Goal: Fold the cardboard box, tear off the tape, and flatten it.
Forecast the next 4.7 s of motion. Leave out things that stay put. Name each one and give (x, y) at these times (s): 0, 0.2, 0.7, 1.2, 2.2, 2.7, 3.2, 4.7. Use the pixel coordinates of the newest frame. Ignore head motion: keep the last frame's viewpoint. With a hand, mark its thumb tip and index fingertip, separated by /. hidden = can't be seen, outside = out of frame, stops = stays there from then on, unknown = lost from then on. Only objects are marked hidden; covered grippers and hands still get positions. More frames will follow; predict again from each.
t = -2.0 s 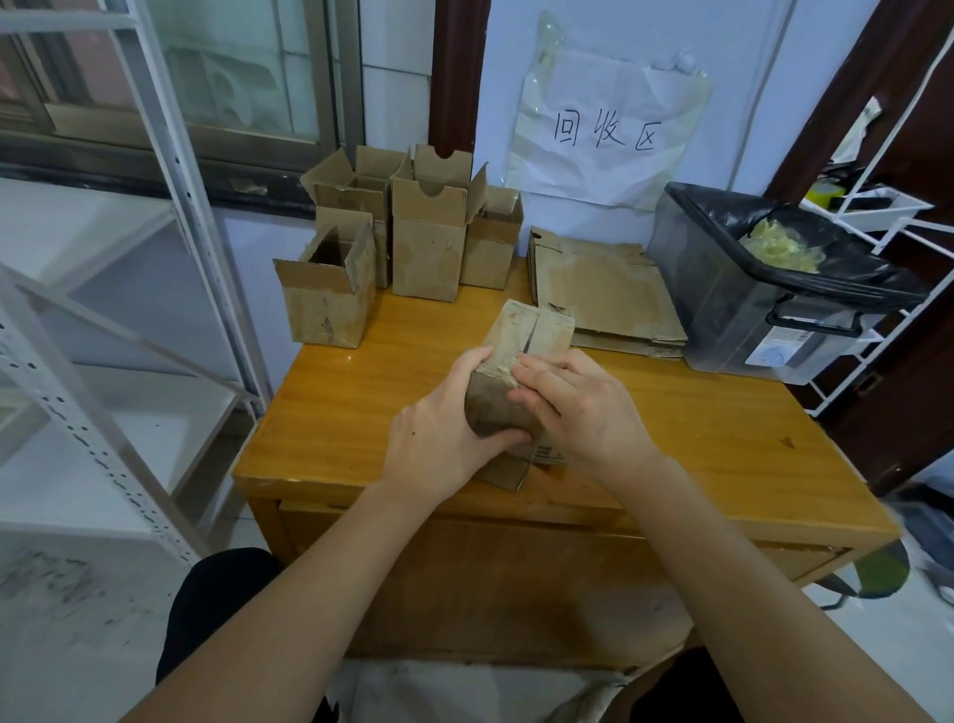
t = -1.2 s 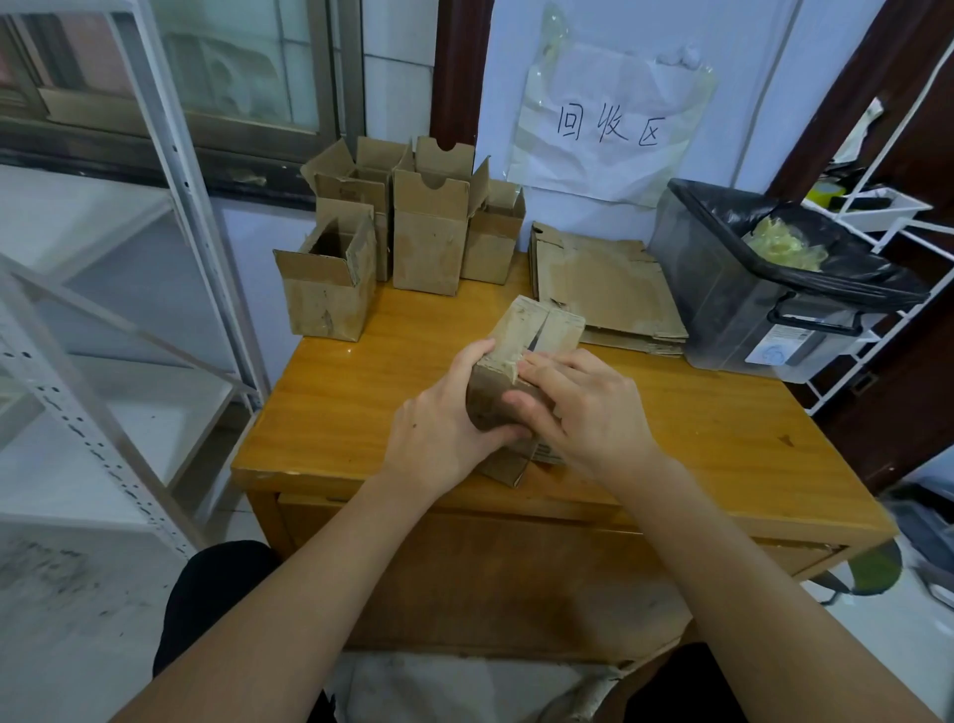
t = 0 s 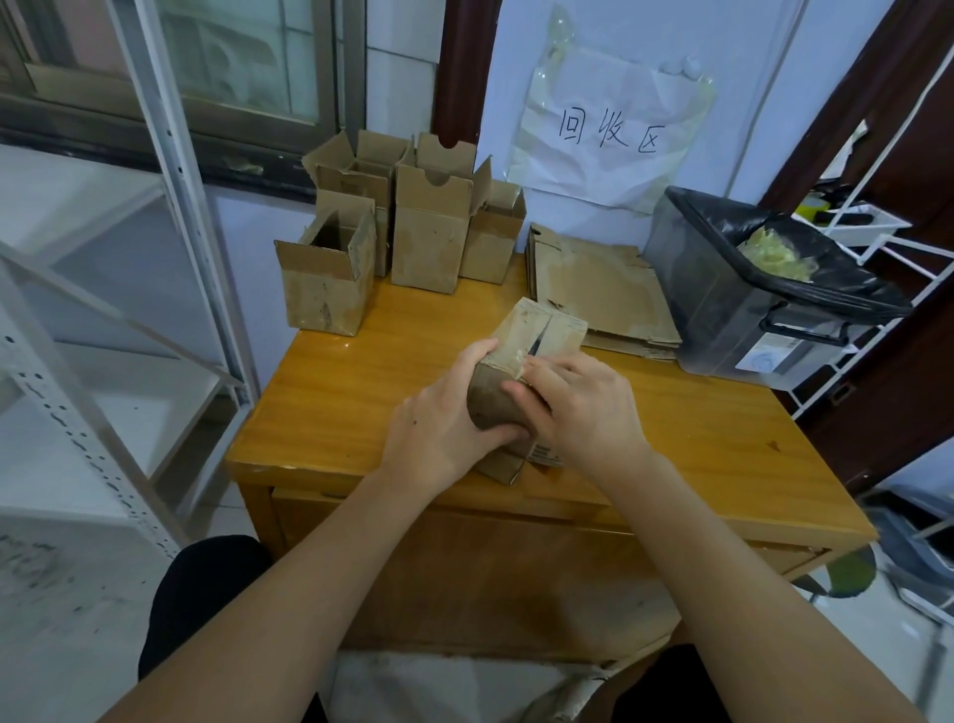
small brown cardboard box: (520, 385) (519, 386) (522, 384) (523, 390) (532, 385) (540, 382) (542, 386) (541, 394)
left hand: (530, 424)/(489, 333) (532, 427)/(489, 334) (533, 431)/(490, 334) (534, 433)/(493, 334) (547, 436)/(497, 331) (565, 428)/(502, 332) (560, 428)/(499, 334) (542, 440)/(507, 332)
right hand: (515, 378)/(531, 378) (525, 375)/(527, 367) (524, 374)/(532, 381) (519, 376)/(545, 359) (522, 366)/(524, 378) (519, 366)/(506, 360) (515, 392)/(507, 363) (507, 400)/(500, 355)

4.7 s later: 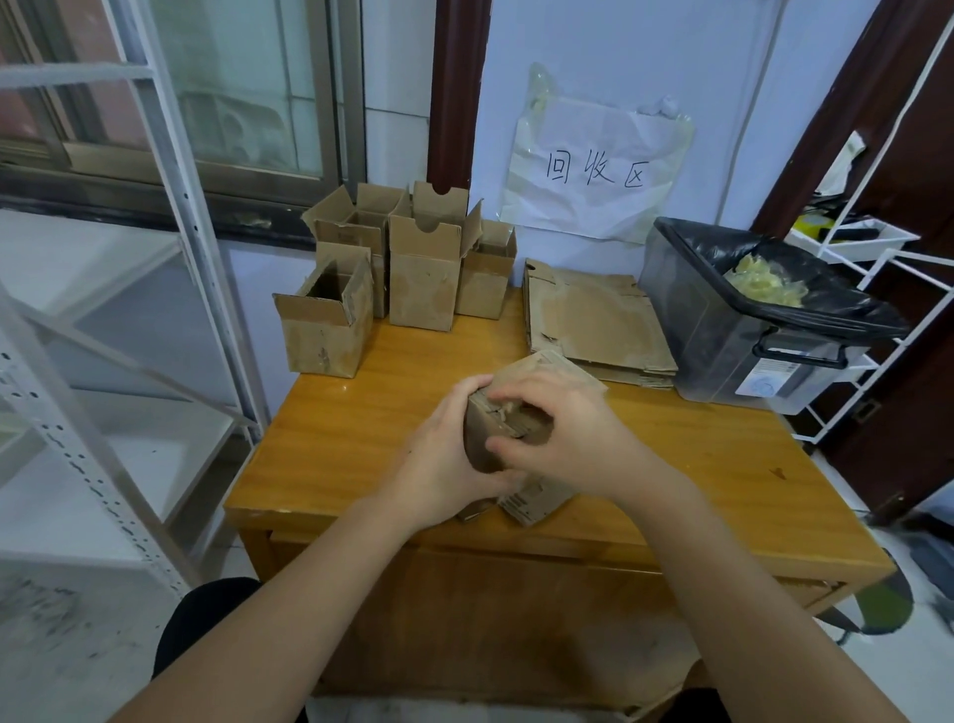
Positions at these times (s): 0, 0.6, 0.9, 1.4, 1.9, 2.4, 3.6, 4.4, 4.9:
crumpled yellowish tape: (508, 407) hidden hidden hidden hidden hidden (529, 407) hidden hidden
right hand: (491, 438)/(484, 394) (506, 418)/(502, 405) (494, 462)/(501, 402) (508, 426)/(513, 409) (498, 440)/(510, 420) (518, 417)/(514, 395) (503, 409)/(516, 406) (527, 376)/(538, 380) (535, 384)/(532, 391)

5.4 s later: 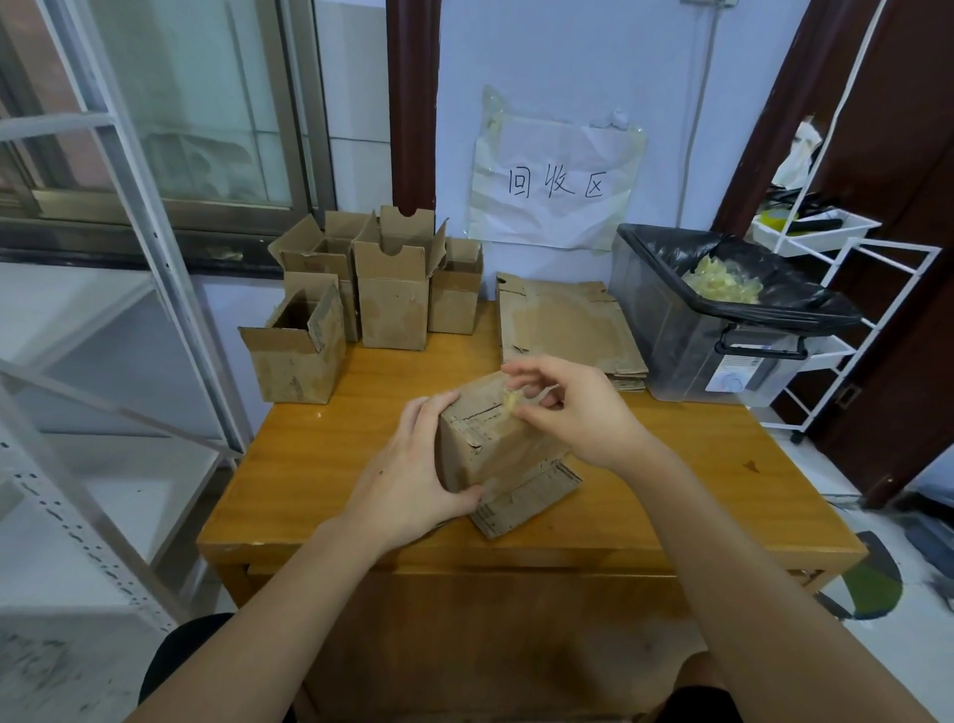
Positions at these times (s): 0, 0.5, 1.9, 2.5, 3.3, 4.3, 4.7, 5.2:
crumpled yellowish tape: (514, 401) (523, 387) (543, 393) (535, 396) (524, 399) stops
left hand: (495, 490)/(456, 387) (480, 496)/(454, 387) (538, 446)/(499, 388) (571, 445)/(521, 391) (518, 474)/(511, 389) (516, 468)/(512, 386) stops
right hand: (516, 408)/(501, 368) (536, 393)/(521, 379) (559, 392)/(550, 359) (553, 395)/(547, 387) (504, 448)/(552, 375) (530, 451)/(539, 412) (518, 481)/(547, 403) (545, 443)/(544, 403)

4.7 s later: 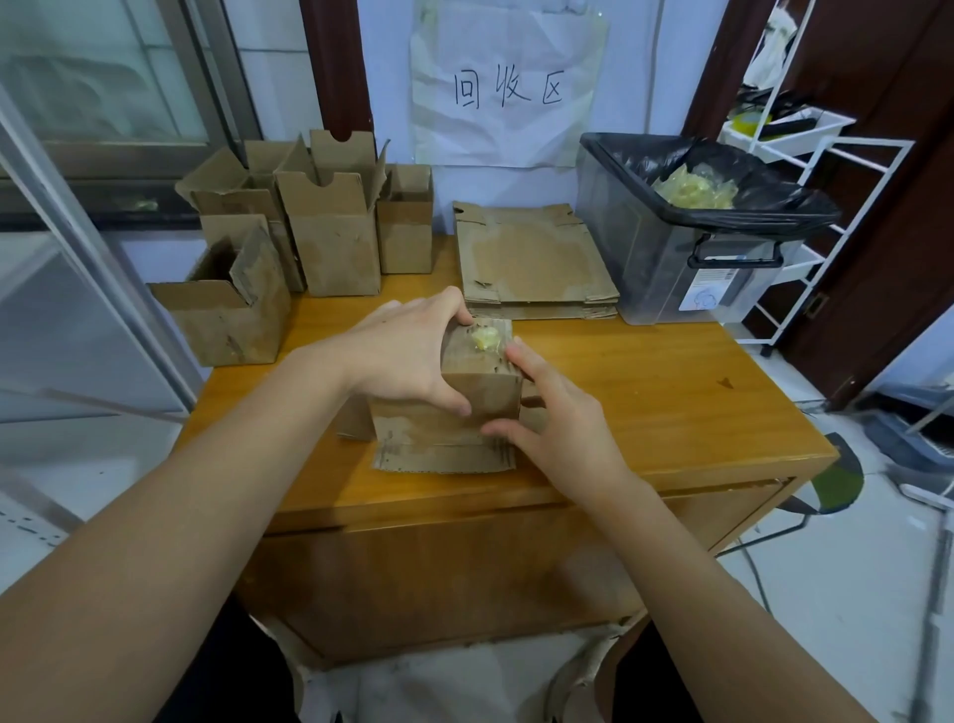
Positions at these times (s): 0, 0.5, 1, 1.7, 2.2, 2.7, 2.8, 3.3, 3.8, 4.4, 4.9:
small brown cardboard box: (444, 391) (444, 388) (444, 389) (444, 388) (442, 371) (441, 368) (441, 368) (441, 369) (448, 369) (434, 373) (425, 373)
crumpled yellowish tape: (484, 338) (486, 337) (485, 337) (485, 336) (484, 322) (470, 329) (471, 329) (470, 331) (471, 332) (441, 337) (448, 342)
left hand: (481, 410)/(472, 321) (482, 408)/(473, 320) (482, 410)/(471, 322) (483, 414)/(475, 322) (468, 416)/(463, 306) (478, 409)/(457, 310) (477, 408)/(457, 311) (476, 407)/(455, 314) (500, 410)/(450, 323) (463, 414)/(430, 329) (444, 421)/(427, 328)
right hand: (485, 423)/(510, 338) (510, 380)/(507, 338) (506, 378)/(505, 346) (514, 386)/(514, 336) (485, 416)/(497, 341) (497, 379)/(486, 345) (501, 373)/(485, 346) (488, 381)/(483, 347) (490, 399)/(485, 339) (473, 371)/(457, 336) (465, 376)/(459, 367)

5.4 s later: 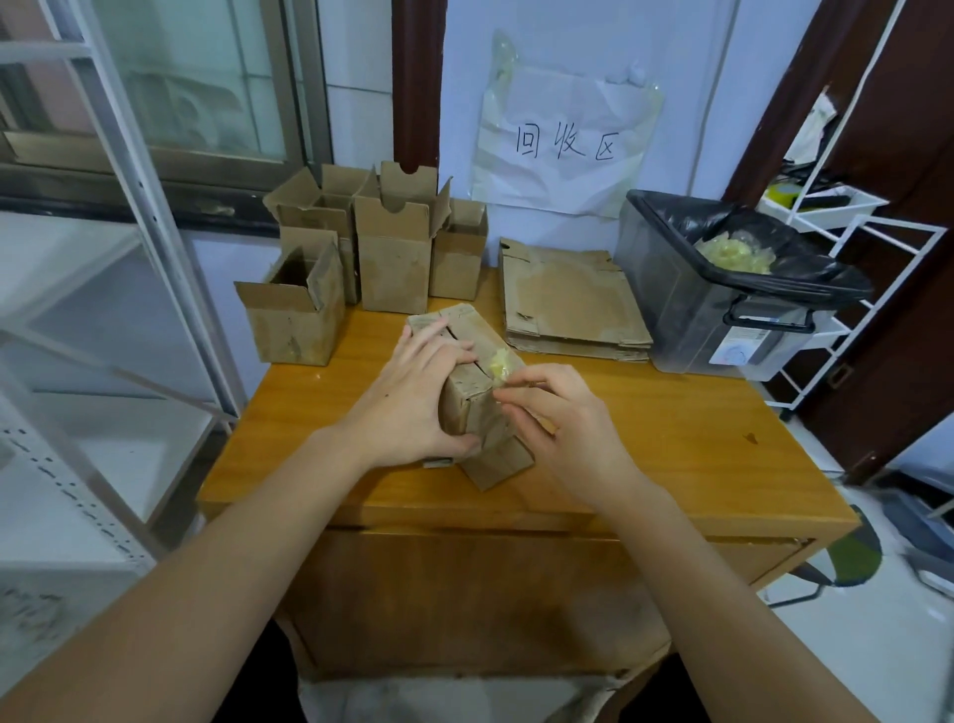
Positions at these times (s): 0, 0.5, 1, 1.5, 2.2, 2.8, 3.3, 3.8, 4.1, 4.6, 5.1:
small brown cardboard box: (471, 394) (475, 388) (472, 391) (472, 392) (474, 395) (466, 397) (486, 397) (516, 390) (518, 390) (525, 393) (570, 399)
crumpled yellowish tape: (501, 364) (534, 357) (508, 369) (501, 365) (536, 377) (514, 395) (517, 414) (582, 407) (550, 397) (548, 389) (643, 352)
left hand: (488, 440)/(477, 350) (486, 437)/(475, 350) (487, 436)/(478, 350) (485, 439)/(475, 350) (501, 418)/(479, 370) (506, 429)/(504, 329) (516, 429)/(522, 347) (529, 435)/(533, 355) (531, 432)/(533, 357) (539, 437)/(530, 358) (592, 433)/(586, 353)
right hand: (508, 409)/(497, 390) (541, 392)/(540, 389) (519, 390)/(508, 380) (527, 407)/(507, 357) (540, 384)/(538, 371) (530, 405)/(523, 364) (501, 429)/(512, 404) (567, 416)/(570, 398) (536, 423)/(548, 376) (542, 406)/(559, 385) (638, 368)/(655, 352)

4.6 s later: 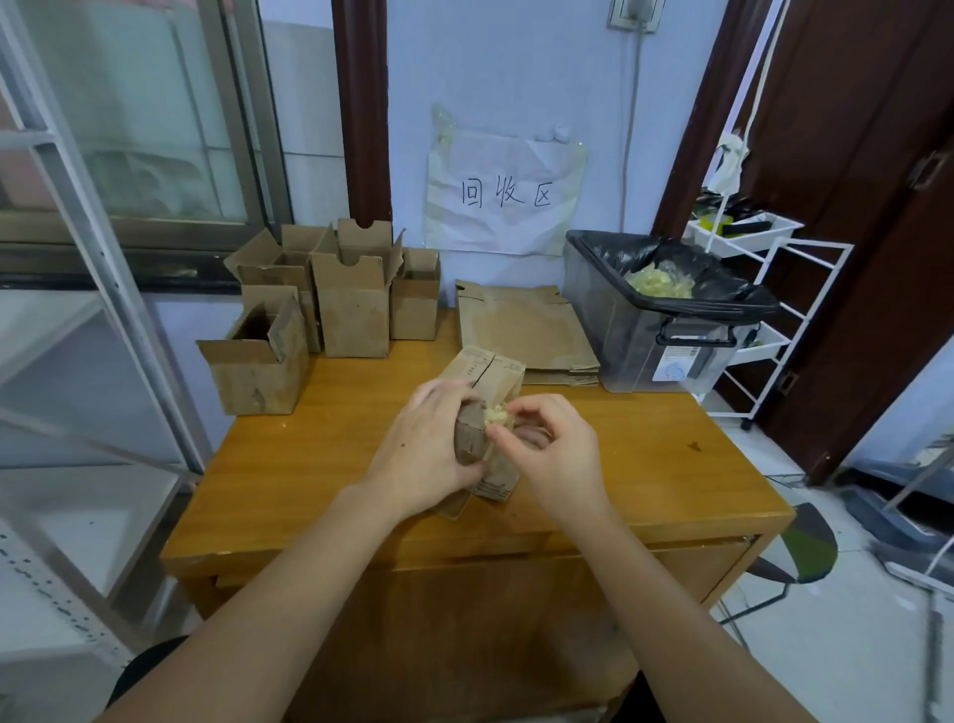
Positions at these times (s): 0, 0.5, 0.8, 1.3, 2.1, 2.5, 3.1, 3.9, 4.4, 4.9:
small brown cardboard box: (479, 422) (520, 423) (523, 411) (523, 411) (523, 408) (514, 420) (487, 438) (480, 436) stops
crumpled yellowish tape: (496, 416) (575, 375) (623, 329) (648, 254) hidden hidden hidden hidden hidden hidden
left hand: (495, 461)/(480, 389) (541, 453)/(531, 380) (544, 437)/(529, 377) (547, 438)/(533, 385) (552, 442)/(536, 383) (523, 444)/(526, 373) (486, 468)/(513, 402) (446, 441)/(450, 387) (490, 445)/(446, 358) (489, 445)/(449, 365)
right hand: (492, 432)/(505, 411) (572, 389)/(585, 374) (625, 336)/(637, 320) (641, 253)/(651, 246) (615, 249)/(611, 250) (513, 392)/(519, 341) (492, 454)/(507, 379) (489, 453)/(505, 376) (487, 457)/(490, 381) (489, 447)/(481, 388)

